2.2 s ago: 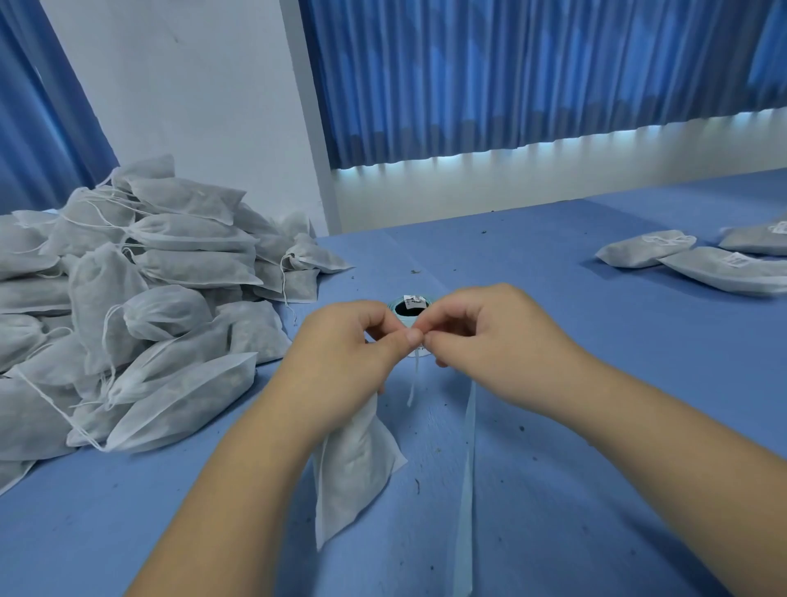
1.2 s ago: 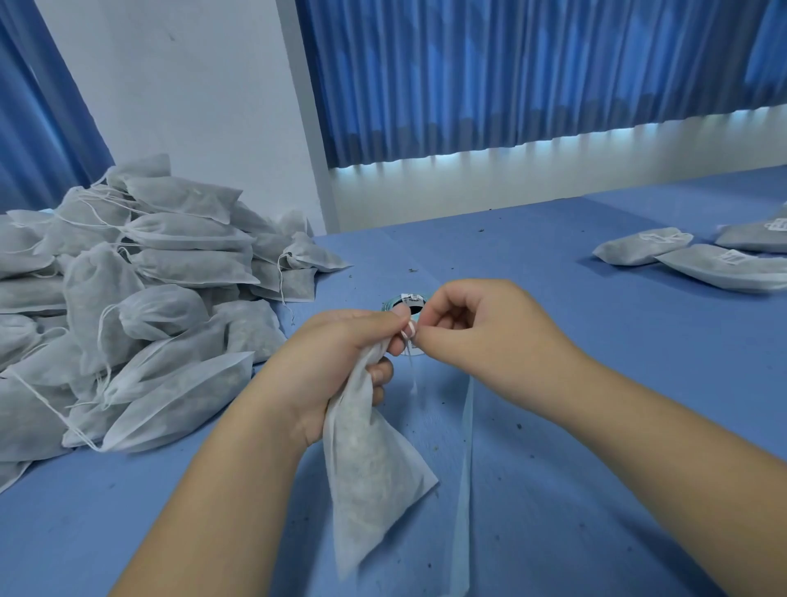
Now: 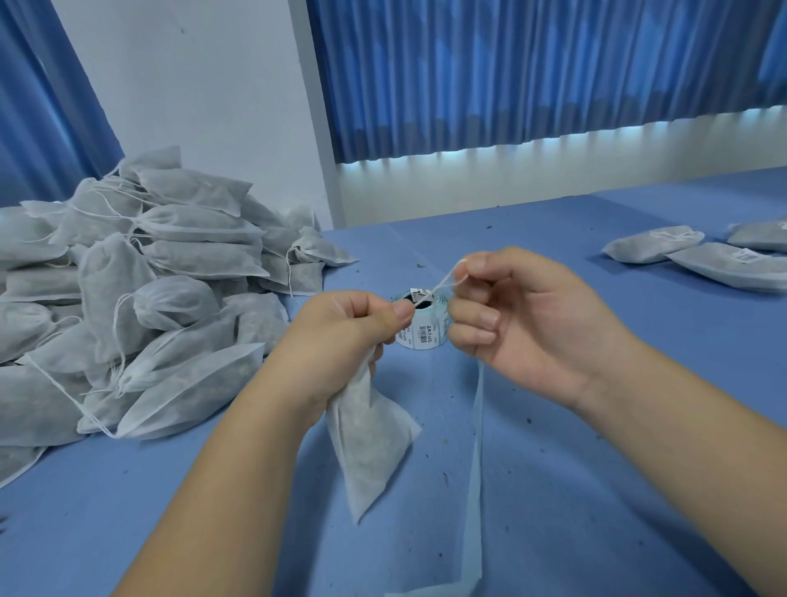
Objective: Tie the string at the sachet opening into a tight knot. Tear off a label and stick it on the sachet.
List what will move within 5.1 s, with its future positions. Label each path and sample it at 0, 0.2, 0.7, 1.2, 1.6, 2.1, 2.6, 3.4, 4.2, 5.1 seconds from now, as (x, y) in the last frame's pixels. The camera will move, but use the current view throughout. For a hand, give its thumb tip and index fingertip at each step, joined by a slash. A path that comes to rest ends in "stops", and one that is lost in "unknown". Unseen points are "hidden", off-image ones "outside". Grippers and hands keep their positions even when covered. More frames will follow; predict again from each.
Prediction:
white drawstring sachet: (368, 437) (361, 434) (381, 411) (389, 382) (394, 364) (398, 343) (394, 361) (379, 420) (368, 429) (359, 429)
left hand: (416, 309)/(402, 333) (401, 311)/(390, 338) (423, 396)/(431, 364) (410, 346)/(407, 357) (392, 287)/(413, 318) (402, 323)/(414, 313) (389, 332)/(365, 258) (407, 371)/(409, 398) (413, 405)/(420, 411) (402, 400)/(407, 409)
right hand: (467, 275)/(469, 283) (480, 295)/(480, 298) (514, 258)/(511, 264) (483, 240)/(495, 256) (408, 345)/(403, 349) (431, 332)/(397, 327) (464, 362)/(474, 329) (423, 387)/(404, 311) (422, 398)/(427, 394) (461, 390)/(467, 397)

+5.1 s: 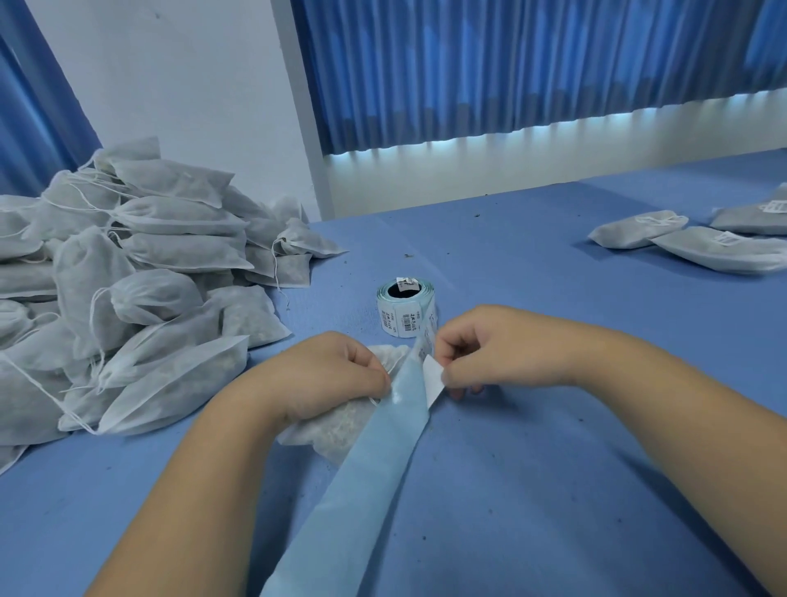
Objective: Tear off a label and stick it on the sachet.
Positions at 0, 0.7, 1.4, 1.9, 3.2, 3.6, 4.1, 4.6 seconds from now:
white drawstring sachet: (344, 418) (345, 398) (359, 386) (348, 388) (411, 331) (423, 326) (410, 329) (436, 321)
white barcode label: (432, 380) (442, 336) (394, 288) (367, 323) (413, 307) (420, 309) (415, 310) (424, 303)
left hand: (387, 388)/(392, 397) (384, 368)/(384, 375) (374, 366)/(419, 333) (376, 356)/(422, 325) (405, 290)/(418, 314) (416, 318)/(427, 310) (410, 285)/(421, 308) (417, 319)/(441, 314)
right hand: (445, 377)/(451, 383) (461, 342)/(455, 341) (426, 286)/(415, 289) (407, 317)/(379, 320) (399, 301)/(410, 313) (421, 285)/(422, 311) (411, 304)/(407, 316) (426, 283)/(418, 308)

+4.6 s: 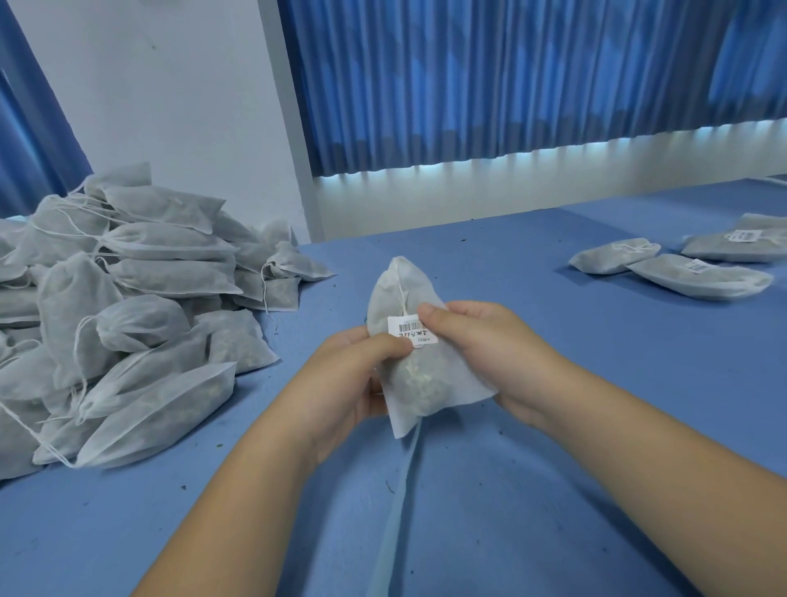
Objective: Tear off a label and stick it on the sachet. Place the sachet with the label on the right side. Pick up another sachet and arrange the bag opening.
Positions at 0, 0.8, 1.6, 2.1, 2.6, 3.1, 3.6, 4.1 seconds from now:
white drawstring sachet: (422, 354) (544, 257) (662, 240) stops
white drawstring sachet: (160, 416) (160, 416) (160, 416) (160, 416) (114, 442) (169, 329) (369, 317) (339, 349)
white barcode label: (412, 330) (543, 255) hidden hidden hidden hidden hidden hidden
left hand: (405, 346)/(428, 341) (413, 335)/(424, 320) (397, 343)/(405, 333) (310, 347)/(324, 345) (334, 361)/(347, 358) (307, 348)/(326, 360) (280, 318)/(299, 305) (341, 296)/(338, 290)
right hand: (413, 311)/(405, 335) (520, 277)/(522, 277) (502, 282)/(505, 283) (319, 308)/(302, 312) (151, 410)/(124, 414) (215, 311)/(213, 315) (390, 302)/(387, 304) (344, 339)/(351, 353)

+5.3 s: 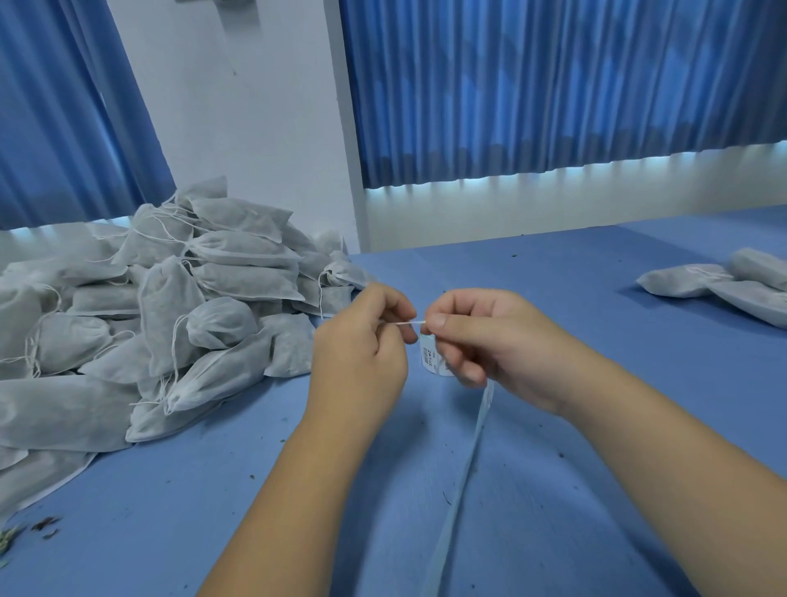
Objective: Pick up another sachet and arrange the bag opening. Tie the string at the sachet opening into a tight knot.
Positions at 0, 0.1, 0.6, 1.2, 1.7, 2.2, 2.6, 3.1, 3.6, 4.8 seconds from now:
white drawstring sachet: hidden hidden (385, 424) (385, 444) (410, 463) (392, 461) (379, 457) (377, 456) (379, 456) (377, 442)
left hand: (378, 332)/(415, 321) (387, 336)/(420, 330) (421, 306)/(447, 326) (443, 329)/(456, 356) (418, 321)/(411, 340) (426, 332)/(423, 362) (428, 327)/(440, 359) (435, 328)/(433, 355) (424, 320)/(422, 349) (403, 302)/(417, 327)
right hand: (423, 325)/(431, 337) (431, 324)/(439, 333) (440, 297)/(443, 309) (447, 304)/(447, 311) (426, 313)/(432, 325) (439, 342)/(436, 352) (443, 350)/(439, 357) (456, 354)/(450, 362) (429, 336)/(427, 326) (434, 333)/(432, 345)

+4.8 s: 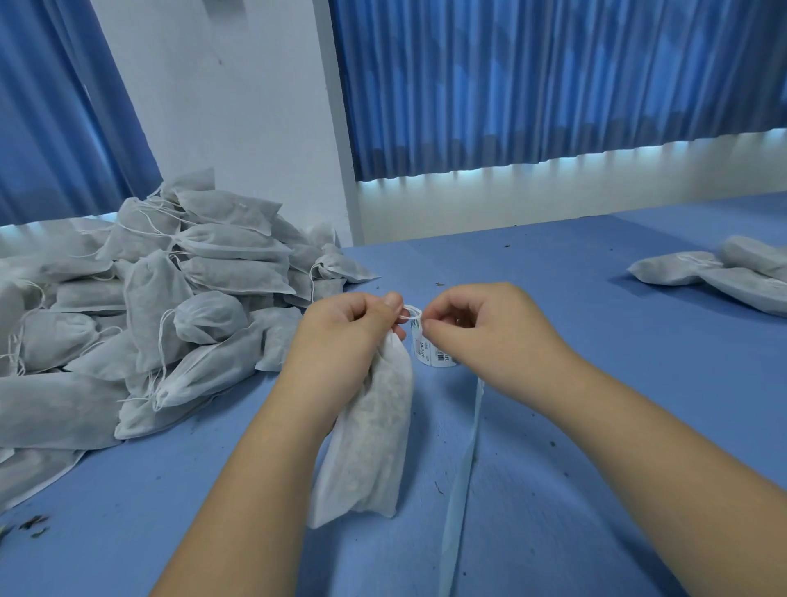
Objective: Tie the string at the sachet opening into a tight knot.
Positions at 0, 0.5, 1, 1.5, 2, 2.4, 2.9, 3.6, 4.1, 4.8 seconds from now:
white drawstring sachet: (368, 433) (371, 437) (371, 439) (372, 438) (376, 439) (376, 439) (367, 439) (364, 435) (372, 432) (404, 381)
left hand: (393, 292)/(407, 317) (404, 293)/(416, 323) (408, 297)/(414, 335) (408, 298)/(416, 333) (408, 296)/(417, 329) (415, 300)/(419, 332) (408, 304)/(410, 335) (405, 304)/(406, 329) (435, 350)/(423, 353) (391, 315)/(390, 331)
right hand: (425, 323)/(422, 335) (419, 312)/(416, 325) (422, 316)/(421, 338) (425, 312)/(424, 332) (423, 319)/(419, 324) (422, 320)/(426, 333) (448, 291)/(454, 294) (455, 285)/(462, 292) (471, 268)/(495, 274) (402, 341)/(415, 342)

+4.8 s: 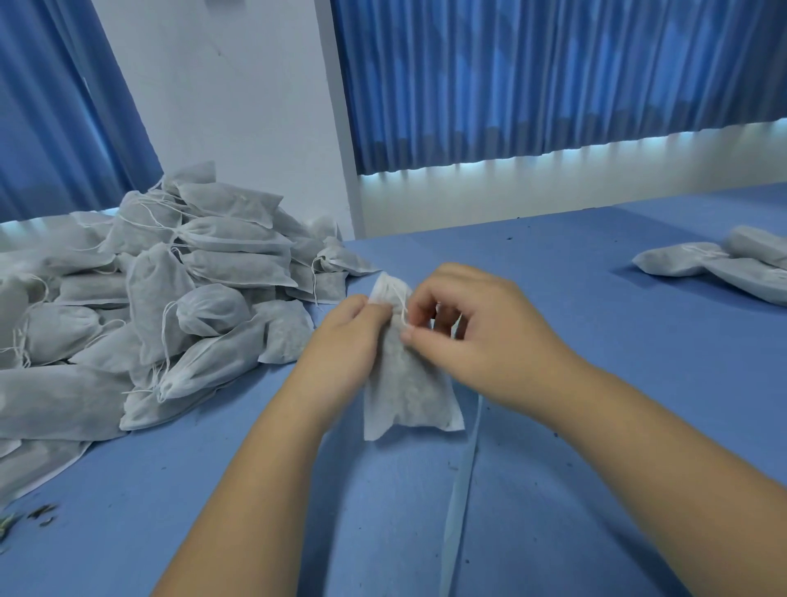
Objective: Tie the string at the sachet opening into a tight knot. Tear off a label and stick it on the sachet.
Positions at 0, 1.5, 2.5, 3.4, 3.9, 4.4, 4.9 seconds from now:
white drawstring sachet: (406, 372) (418, 455) (410, 429) (409, 419) (399, 421) (405, 377) (429, 388)
label roll with blue backing strip: hidden (442, 329) (471, 323) (469, 320) (466, 322) (471, 334) hidden
white barcode label: hidden hidden hidden (488, 356) (529, 339) (476, 310) (465, 308)
left hand: (393, 306)/(392, 322) (443, 360)/(444, 392) (449, 377)/(457, 383) (444, 369)/(451, 387) (433, 372)/(442, 389) (413, 349)/(439, 347) (447, 360)/(466, 330)
right hand: (404, 332)/(417, 333) (470, 329)/(429, 312) (448, 388)/(453, 377) (505, 354)/(504, 364) (541, 331)/(541, 340) (496, 308)/(486, 310) (486, 309)/(463, 302)

